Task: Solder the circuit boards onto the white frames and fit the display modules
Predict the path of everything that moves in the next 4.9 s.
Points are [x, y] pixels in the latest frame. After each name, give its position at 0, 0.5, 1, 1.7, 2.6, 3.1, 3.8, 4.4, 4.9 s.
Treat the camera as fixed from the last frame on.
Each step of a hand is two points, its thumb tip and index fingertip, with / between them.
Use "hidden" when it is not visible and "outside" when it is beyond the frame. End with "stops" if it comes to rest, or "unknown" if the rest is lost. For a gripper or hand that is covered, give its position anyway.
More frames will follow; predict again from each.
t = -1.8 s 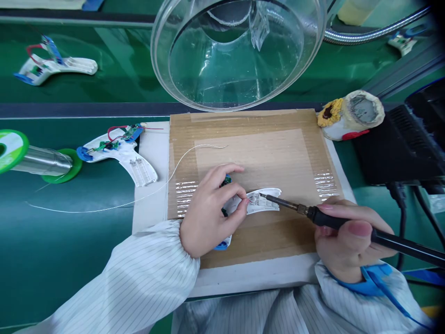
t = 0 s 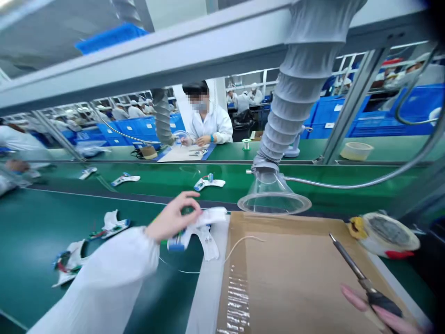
black soldering iron: [375, 297] hidden hidden [362, 328] outside outside outside outside [356, 311]
white frame with circuit board: [197, 223] [190, 183] stops
white frame with circuit board: [209, 183] [219, 183] [249, 273] [288, 315] [286, 299] [285, 304] [285, 305] [286, 305] [285, 299]
strand of solder wire: [219, 264] [219, 264] [219, 264] [219, 264] [212, 266] [209, 266] [212, 263] [214, 264] [228, 247]
left hand: [205, 209]/[202, 215] [226, 183]/[223, 174] [218, 283]/[220, 253] [309, 276]/[304, 298] [285, 285]/[290, 293] [278, 280]/[283, 288] [280, 275]/[284, 282] [283, 276]/[288, 285] [279, 254]/[280, 266]

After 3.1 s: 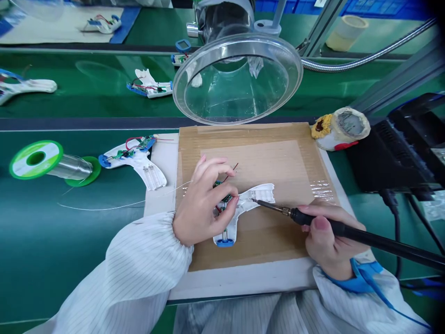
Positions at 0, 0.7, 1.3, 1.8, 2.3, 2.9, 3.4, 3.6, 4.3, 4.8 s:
black soldering iron: [320, 223] [317, 220] [315, 218] [301, 202] [288, 204] [318, 219] [323, 200] [288, 203] [326, 209] [317, 213]
white frame with circuit board: [236, 206] [236, 207] [236, 206] [236, 204] [241, 199] stops
strand of solder wire: [156, 199] [156, 196] [158, 196] [173, 176] stops
left hand: [232, 195]/[235, 201] [234, 191]/[237, 196] [237, 191]/[241, 197] [234, 171]/[234, 181] [245, 195]/[245, 201] [242, 197]/[247, 199] [242, 196]/[244, 201] [242, 196]/[243, 200] [243, 192]/[246, 199] [242, 192]/[246, 200]

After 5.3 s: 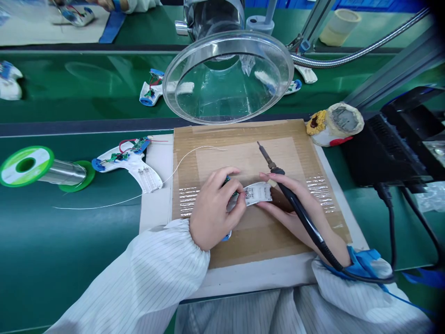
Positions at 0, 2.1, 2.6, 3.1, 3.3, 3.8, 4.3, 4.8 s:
black soldering iron: [291, 197] [350, 167] [359, 188] [318, 202] [295, 204] [284, 204] [289, 198] [318, 196]
white frame with circuit board: [240, 197] [114, 1] stops
white frame with circuit board: [162, 89] hidden hidden hidden [230, 215] [227, 216] [232, 214] [231, 211]
strand of solder wire: [170, 176] [170, 176] [170, 176] [170, 176] [170, 176] [170, 176] [170, 176] [132, 219]
right hand: [259, 201]/[265, 175] [327, 160]/[348, 137] [324, 185]/[341, 161] [283, 205]/[295, 174] [266, 211]/[274, 181] [259, 213]/[259, 184] [262, 212]/[264, 180] [296, 195]/[289, 179]

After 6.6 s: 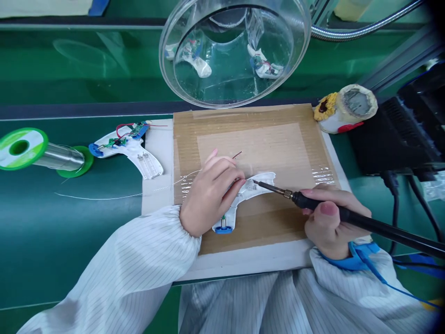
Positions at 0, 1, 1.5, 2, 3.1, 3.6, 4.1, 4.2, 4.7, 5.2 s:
black soldering iron: [321, 207] [352, 183] [349, 180] [347, 177] [285, 190] [302, 195] [326, 203] [327, 190] [287, 191] [319, 198]
white frame with circuit board: [238, 193] [226, 196] [226, 196] [226, 196] [235, 187] [238, 188] [237, 188] [237, 188] [238, 185] [239, 185]
white frame with circuit board: [189, 58] hidden hidden [137, 59] [78, 123] stops
strand of solder wire: [159, 190] hidden hidden [167, 174] stops
left hand: [242, 179]/[242, 185] [148, 108]/[145, 103] unknown
right hand: [314, 203]/[295, 196] [357, 189]/[333, 171] unknown

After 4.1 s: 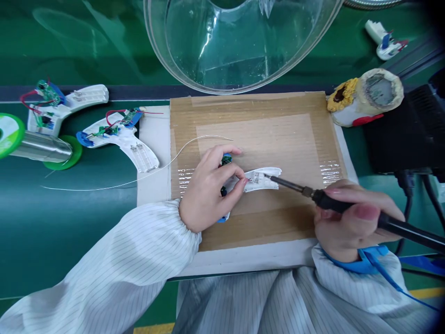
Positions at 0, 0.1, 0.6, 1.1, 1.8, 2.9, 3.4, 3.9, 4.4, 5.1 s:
black soldering iron: [341, 206] [344, 192] [295, 189] [331, 199] [313, 185] [295, 189] [295, 190] [338, 185] [304, 205] [360, 189]
white frame with circuit board: [64, 107] [64, 107] [64, 107] [64, 107] [64, 107] [51, 100] [51, 87] [220, 190] [238, 200] [236, 194]
strand of solder wire: [169, 164] [169, 164] [169, 164] [169, 164] [169, 164] [169, 164] [169, 164] [169, 164] [169, 164] [132, 181]
left hand: [240, 177]/[245, 182] [241, 178]/[245, 183] [241, 176]/[244, 183] [242, 174]/[244, 181] [242, 174]/[244, 179] [62, 91]/[52, 81] [80, 73]/[69, 68] [211, 187]/[218, 177] [261, 173]/[255, 183] [230, 164]/[236, 166]
right hand: [371, 211]/[325, 192] [350, 198]/[327, 177] [268, 182]/[266, 165] [323, 191]/[301, 185] [281, 184]/[287, 160] [262, 204]/[272, 174] [264, 201]/[272, 174] [287, 187]/[322, 155] [270, 204]/[281, 176] [342, 185]/[332, 167]

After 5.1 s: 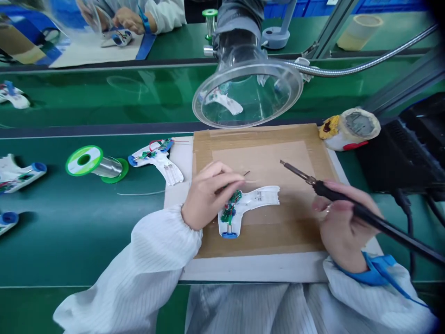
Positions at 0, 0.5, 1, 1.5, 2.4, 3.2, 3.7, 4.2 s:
black soldering iron: [341, 199] [328, 217] [316, 215] [321, 213] [318, 216] [295, 202] [292, 204] [323, 209]
strand of solder wire: [165, 191] [169, 185] [169, 187] [170, 186] [173, 186] [186, 182] stops
left hand: [239, 179]/[244, 181] [242, 192]/[243, 197] [244, 191]/[244, 196] [245, 186]/[247, 192] [246, 187]/[247, 192] [244, 178]/[246, 181] [247, 187]/[249, 192] [249, 193]/[251, 198]
right hand: [327, 197]/[319, 182] [333, 212]/[308, 207] [310, 208]/[297, 202] [319, 207]/[303, 203] [309, 208]/[298, 203] [273, 198]/[269, 182] [271, 198]/[266, 183] [325, 210]/[306, 194]

